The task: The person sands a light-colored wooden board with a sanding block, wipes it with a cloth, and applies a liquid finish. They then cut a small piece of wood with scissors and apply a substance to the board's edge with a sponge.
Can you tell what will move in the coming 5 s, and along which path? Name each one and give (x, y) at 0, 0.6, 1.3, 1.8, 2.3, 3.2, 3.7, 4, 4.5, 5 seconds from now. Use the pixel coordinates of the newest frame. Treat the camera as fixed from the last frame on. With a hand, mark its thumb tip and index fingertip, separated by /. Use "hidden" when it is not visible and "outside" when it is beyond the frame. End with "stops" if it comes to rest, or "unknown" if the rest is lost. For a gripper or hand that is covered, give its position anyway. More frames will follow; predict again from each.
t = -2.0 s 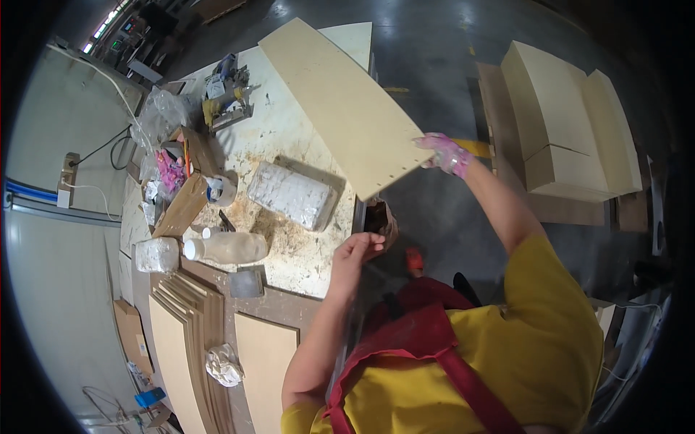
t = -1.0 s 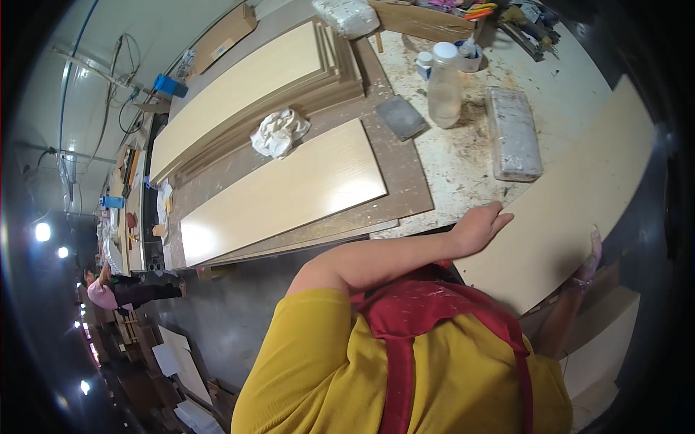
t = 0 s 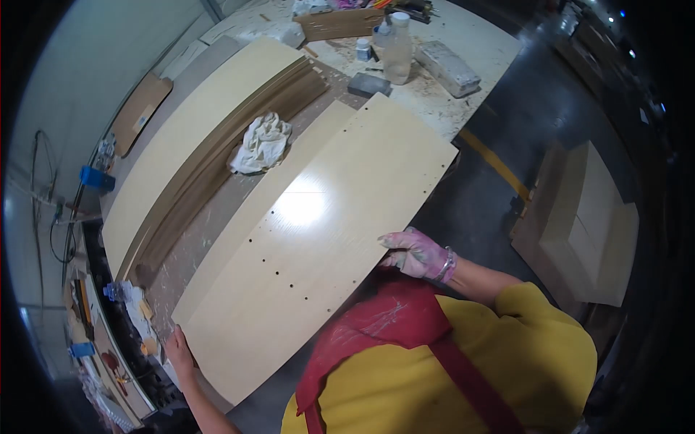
light wooden board with drilled holes: (309, 239) (294, 231) (302, 248) (301, 246) (302, 234) (296, 232) stops
crumpled white cloth: (262, 143) (262, 143) (262, 143) (262, 143) (262, 143) (242, 64) (355, 75) stops
left hand: (176, 327)/(182, 338) (169, 303)/(174, 316) (190, 347)/(196, 349) (190, 334)/(191, 338) (170, 307)/(163, 305) (243, 78)/(232, 70) (266, 218)/(247, 203) (272, 243)/(253, 230) (270, 277)/(241, 260) (202, 356)/(195, 352)
right hand: (386, 240)/(374, 238) (337, 215)/(331, 218) (395, 121)/(407, 113) (408, 124)/(417, 125) (382, 140)/(397, 137) (345, 81)/(346, 57) (377, 85)/(374, 62) (344, 102)/(334, 79) (303, 177)/(292, 155) (232, 227)/(221, 215)

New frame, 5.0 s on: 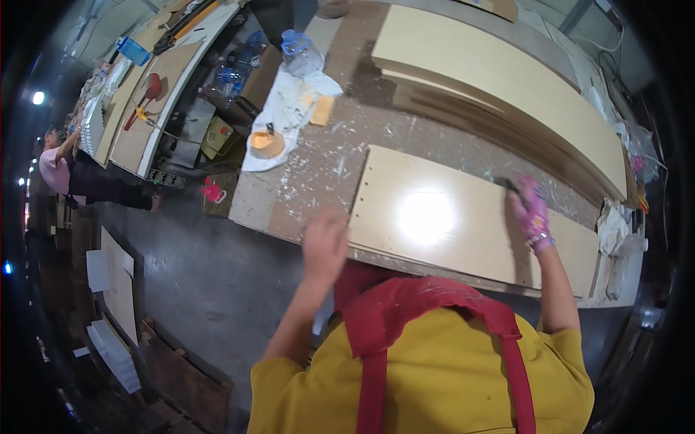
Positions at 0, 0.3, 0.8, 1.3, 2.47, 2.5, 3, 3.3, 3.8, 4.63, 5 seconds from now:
small yellow sponge: (323, 110) (323, 110) (327, 112) (373, 160) (449, 234) (453, 235) (579, 264) (600, 260) (594, 247) (582, 245) (590, 260)
scissors with orange and yellow handles: (642, 203) (642, 203) (642, 203) (642, 203) (642, 203) (642, 203) (642, 203) (642, 203) (642, 203) (642, 203) (635, 191)
left hand: (346, 233)/(344, 220) (361, 239)/(366, 228) (358, 237)/(363, 227) (330, 175)/(335, 171) (439, 225)/(437, 202) (443, 230)/(441, 206) (572, 267)/(580, 246) (590, 263)/(602, 246) (590, 250)/(589, 222) (577, 254)/(581, 235) (589, 266)/(589, 249)
right hand: (514, 197)/(518, 178) (355, 115)/(342, 104) (340, 118)/(328, 101) (397, 166)/(358, 163) (451, 256)/(453, 224) (453, 261)/(455, 229) (565, 304)/(568, 281) (563, 313)/(565, 302) (575, 280)/(576, 263) (653, 246)/(653, 240) (638, 194)/(638, 191)

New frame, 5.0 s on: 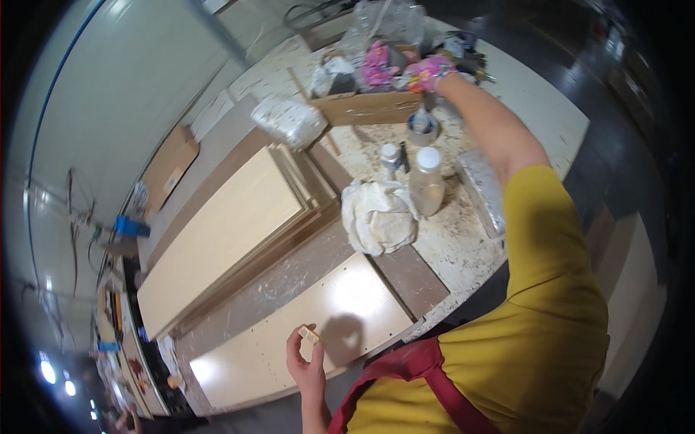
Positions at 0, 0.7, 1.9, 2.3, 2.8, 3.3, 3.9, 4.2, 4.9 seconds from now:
small yellow sponge: (309, 334) (307, 302) (460, 305) (473, 301) (476, 305) (471, 302) (442, 323) (443, 331) (445, 333)
scissors with orange and yellow handles: (410, 80) (470, 66) (486, 341) (493, 336) (492, 340) (498, 336) (487, 348) (482, 351) (481, 358)
left hand: (317, 339)/(301, 325) (316, 310)/(295, 292) (459, 313)/(462, 291) (472, 311)/(475, 290) (473, 316)/(479, 294) (467, 314)/(475, 290) (429, 321)/(447, 309) (429, 330)/(449, 320) (433, 330)/(453, 324)
right hand: (416, 76)/(416, 71) (478, 68)/(472, 55) (466, 361)/(494, 340) (474, 355)/(504, 335) (475, 357)/(501, 346) (482, 348)/(500, 346) (475, 375)/(504, 337) (470, 380)/(497, 341) (468, 384)/(497, 348)

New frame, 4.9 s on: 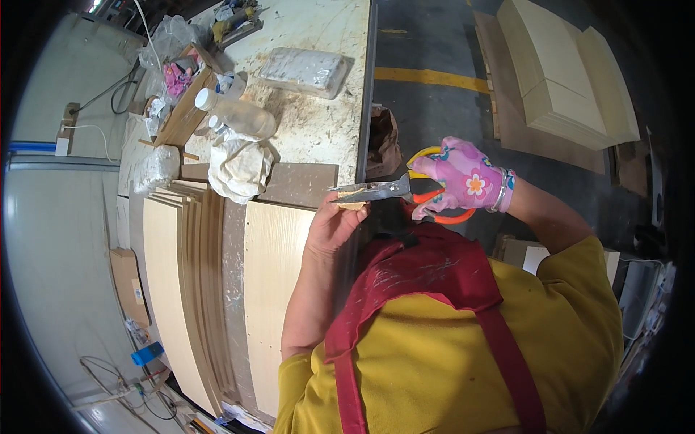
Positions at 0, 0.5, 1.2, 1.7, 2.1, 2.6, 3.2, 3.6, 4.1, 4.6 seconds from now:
small yellow sponge: (352, 199) (364, 182) (344, 164) (323, 184) (320, 202) (315, 189) (305, 196) (308, 203) (311, 207) (318, 202)
scissors with orange and yellow handles: (404, 188) (410, 173) (415, 143) (374, 169) (368, 190) (387, 162) (372, 164) (356, 193) (364, 201) (369, 193)
left hand: (332, 205)/(354, 186) (346, 181)/(366, 172) (344, 177)/(338, 149) (323, 203)/(313, 173) (316, 216)/(313, 186) (298, 191)/(319, 177) (289, 191)/(310, 188) (285, 198)/(312, 189) (289, 200)/(314, 194) (295, 193)/(319, 188)
right hand: (423, 221)/(415, 167) (427, 209)/(424, 160) (415, 175)/(433, 145) (380, 203)/(398, 160) (388, 218)/(391, 172) (396, 195)/(408, 153) (386, 200)/(395, 150) (379, 221)/(377, 167) (382, 234)/(384, 182) (391, 225)/(390, 175)

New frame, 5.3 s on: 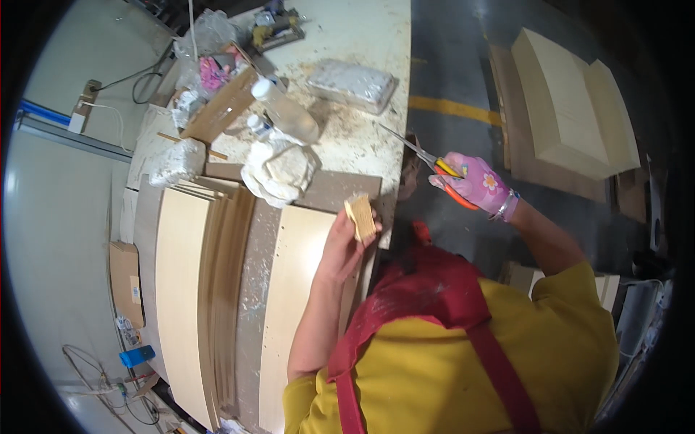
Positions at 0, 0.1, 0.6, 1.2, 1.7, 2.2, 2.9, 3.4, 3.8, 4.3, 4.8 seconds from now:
small yellow sponge: (361, 216) (352, 227) (315, 274) (276, 293) (290, 305) (267, 384) outside outside outside outside outside
scissors with orange and yellow handles: (431, 161) (426, 142) (259, 48) (244, 62) (244, 62) (244, 62) (244, 62) (244, 62) hidden hidden hidden
left hand: (347, 220)/(361, 203) (347, 235)/(349, 209) (318, 275)/(299, 264) (282, 291)/(260, 302) (303, 309)/(279, 317) (287, 429)/(288, 427) outside outside outside outside outside
right hand: (435, 184)/(444, 172) (438, 162)/(444, 146) (269, 52)/(274, 41) (215, 40)/(210, 35) (287, 280)/(286, 296) (258, 380)/(261, 379) (261, 433)/(265, 433) outside outside outside outside

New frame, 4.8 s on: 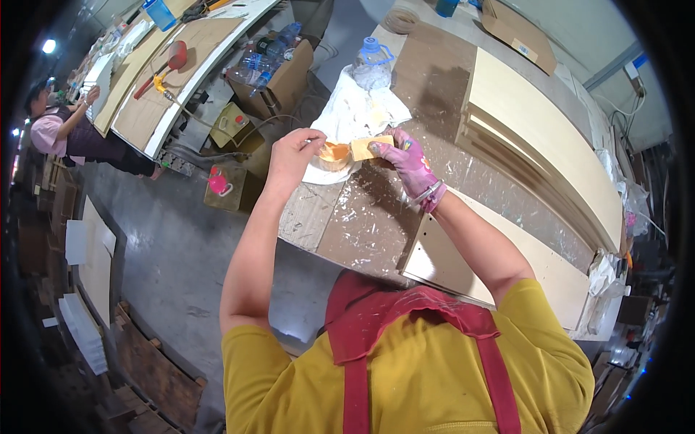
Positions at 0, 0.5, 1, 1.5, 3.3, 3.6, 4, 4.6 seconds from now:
small yellow sponge: (371, 148) (373, 154) (356, 142) (346, 143) (357, 136) (348, 142) (351, 132) (357, 137)
left hand: (321, 142)/(322, 140) (315, 152)/(312, 142) (298, 137)/(295, 139) (292, 136)/(291, 142) (312, 141)/(306, 141) stops
right hand: (373, 143)/(376, 142) (374, 149)/(376, 146) (357, 145)/(366, 134) (344, 146)/(353, 133) (366, 129)/(356, 129) (352, 134)/(352, 132) (352, 126)/(355, 124) (368, 128)/(360, 129)

